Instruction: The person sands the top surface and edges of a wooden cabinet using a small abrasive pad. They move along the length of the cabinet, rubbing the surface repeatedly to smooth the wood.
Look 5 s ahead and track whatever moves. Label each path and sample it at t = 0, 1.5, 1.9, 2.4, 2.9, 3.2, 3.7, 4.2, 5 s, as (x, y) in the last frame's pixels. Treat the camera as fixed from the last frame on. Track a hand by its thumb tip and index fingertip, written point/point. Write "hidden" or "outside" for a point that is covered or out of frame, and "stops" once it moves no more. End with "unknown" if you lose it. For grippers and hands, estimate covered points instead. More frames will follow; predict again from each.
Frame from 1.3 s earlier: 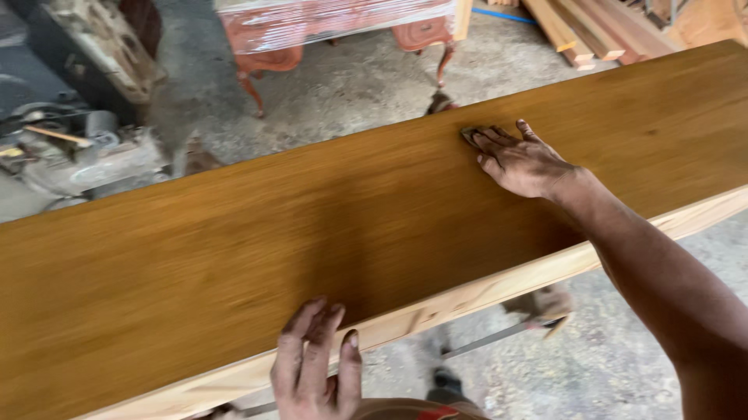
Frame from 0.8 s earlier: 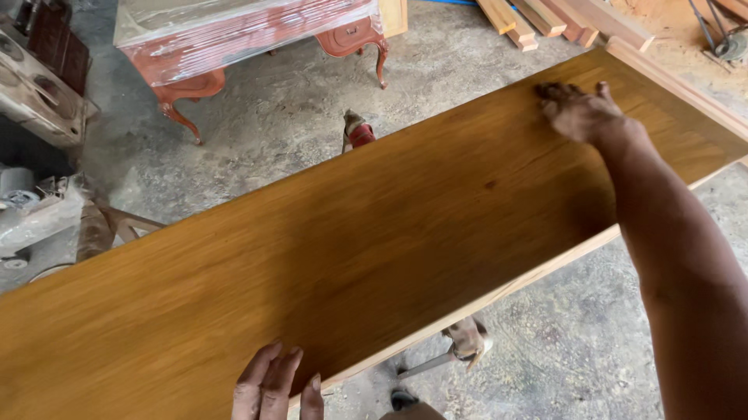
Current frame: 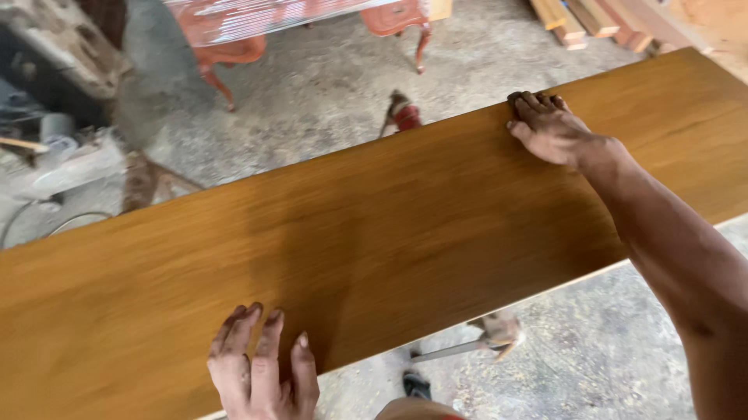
small dark olive-brown pad: (517, 100) outside (101, 228) (456, 121) (644, 66) (672, 68) (379, 177) outside outside
left hand: (295, 337)/(276, 320) outside outside (382, 388)/(362, 364) (435, 351)/(425, 325) (413, 355)/(398, 331) outside outside outside
right hand: (511, 123)/(517, 96) outside (108, 268)/(119, 221) (460, 147)/(458, 119) (645, 72)/(649, 60) (647, 89)/(654, 69) (401, 220)/(389, 178) outside (18, 372)/outside

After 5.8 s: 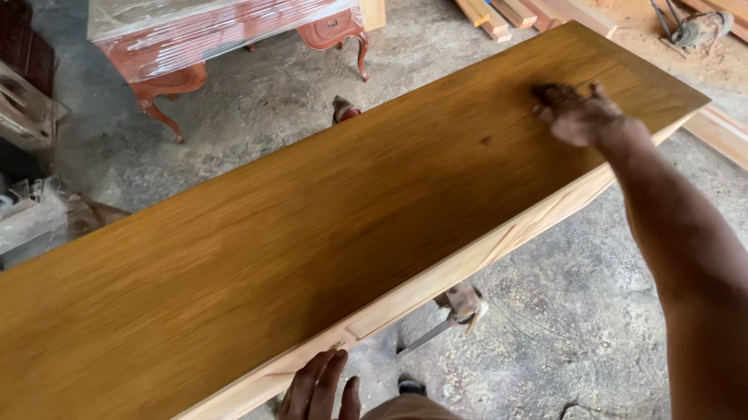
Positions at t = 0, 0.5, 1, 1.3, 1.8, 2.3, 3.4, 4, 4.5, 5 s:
small dark olive-brown pad: (543, 92) (601, 90) (284, 276) outside outside outside (568, 157) (663, 93) outside outside
left hand: (352, 378)/(341, 358) (352, 377)/(341, 357) outside outside outside outside (417, 374)/(410, 351) (517, 312)/(514, 288) outside/(746, 218) outside
right hand: (541, 109)/(540, 88) (597, 104)/(590, 89) (315, 321)/(294, 278) outside outside outside (602, 178)/(573, 166) (713, 118)/(681, 109) outside outside

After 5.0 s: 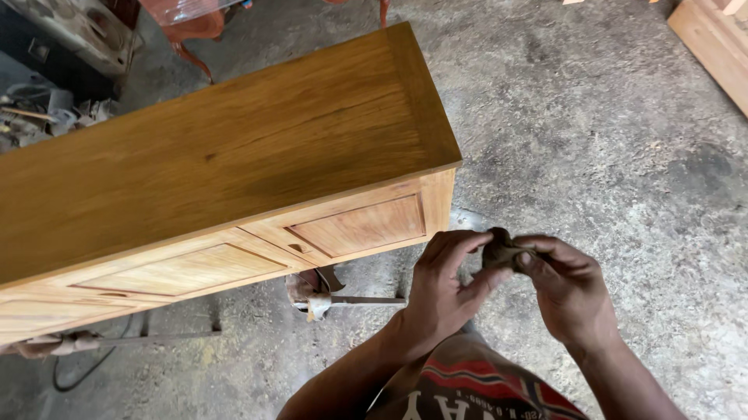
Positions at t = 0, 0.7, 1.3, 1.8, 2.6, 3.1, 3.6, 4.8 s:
small dark olive-brown pad: (504, 251) (487, 131) (388, 63) (421, 156) (458, 169) (416, 41) (414, 134) (458, 186)
left hand: (504, 274)/(489, 241) (484, 172)/(470, 161) (431, 232)/(415, 226) (408, 249)/(391, 243) (417, 242)/(402, 233) (426, 236)/(408, 229) (427, 222)/(410, 217) (451, 340)/(434, 331)
right hand: (527, 264)/(513, 250) (504, 119)/(493, 113) (395, 55)/(390, 60) (430, 144)/(420, 151) (464, 160)/(456, 159) (408, 41)/(404, 37) (418, 142)/(417, 131) (458, 173)/(458, 175)

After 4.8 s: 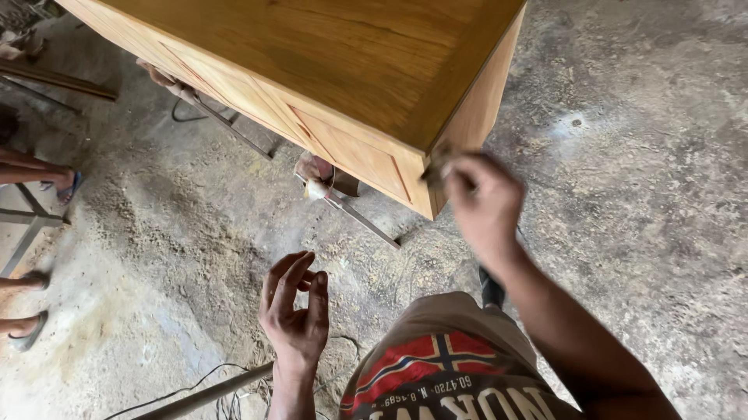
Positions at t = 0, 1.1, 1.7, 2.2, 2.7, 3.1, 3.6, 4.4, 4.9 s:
small dark olive-brown pad: (437, 170) (524, 159) (461, 136) (454, 137) (434, 139) (429, 121) (426, 124) (386, 111) (362, 103)
left hand: (319, 270)/(312, 254) (312, 299)/(304, 283) (306, 311)/(297, 295) (304, 308)/(296, 292) (301, 310)/(291, 296) (299, 301)/(289, 287) (296, 258)/(286, 242) (230, 217)/(228, 202) (238, 191)/(235, 177)
right hand: (449, 160)/(444, 161) (542, 138)/(537, 148) (473, 149)/(465, 141) (455, 142)/(459, 147) (443, 146)/(447, 146) (431, 128)/(439, 128) (435, 128)/(438, 130) (257, 58)/(256, 61) (364, 107)/(361, 113)

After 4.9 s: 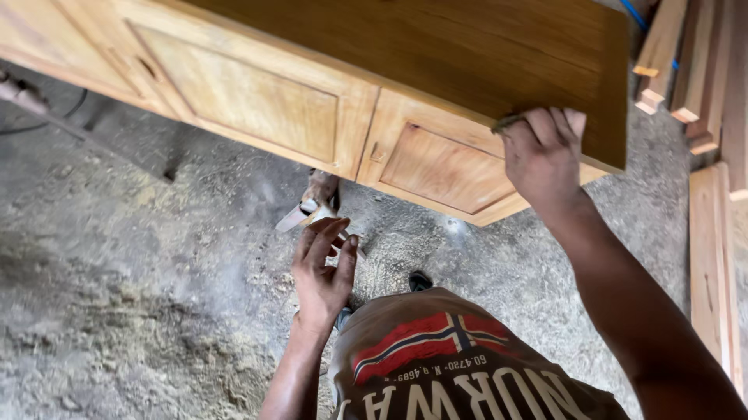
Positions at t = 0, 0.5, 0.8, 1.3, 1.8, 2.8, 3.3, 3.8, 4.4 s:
small dark olive-brown pad: (506, 123) (700, 174) (639, 170) (604, 159) (579, 19) (602, 33) (649, 109) (529, 141) (297, 49)
left hand: (353, 238)/(349, 221) (398, 215)/(397, 196) (435, 210)/(436, 192) (468, 212)/(469, 194) (454, 217)/(449, 198) (467, 206)/(460, 189) (494, 191)/(492, 170) (385, 217)/(379, 197) (196, 275)/(183, 256)
right hand: (507, 126)/(507, 133) (681, 183)/(680, 188) (637, 179)/(645, 178) (599, 158)/(608, 154) (581, 18)/(584, 14) (601, 13)/(597, 20) (652, 99)/(651, 94) (528, 145)/(534, 136) (304, 49)/(308, 52)

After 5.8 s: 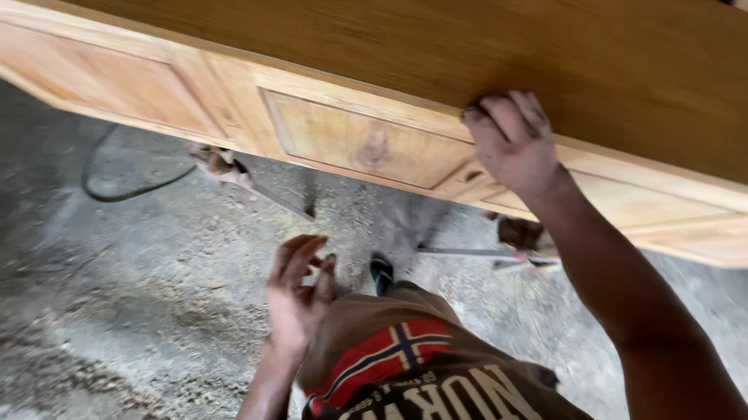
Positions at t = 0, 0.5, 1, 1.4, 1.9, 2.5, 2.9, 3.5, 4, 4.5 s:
small dark olive-brown pad: (469, 113) (206, 29) outside outside outside outside outside outside outside outside
left hand: (333, 259)/(328, 238) (243, 237)/(230, 221) outside outside outside outside outside outside outside outside
right hand: (469, 110)/(474, 114) (175, 22)/(187, 27) outside outside outside outside outside outside unknown

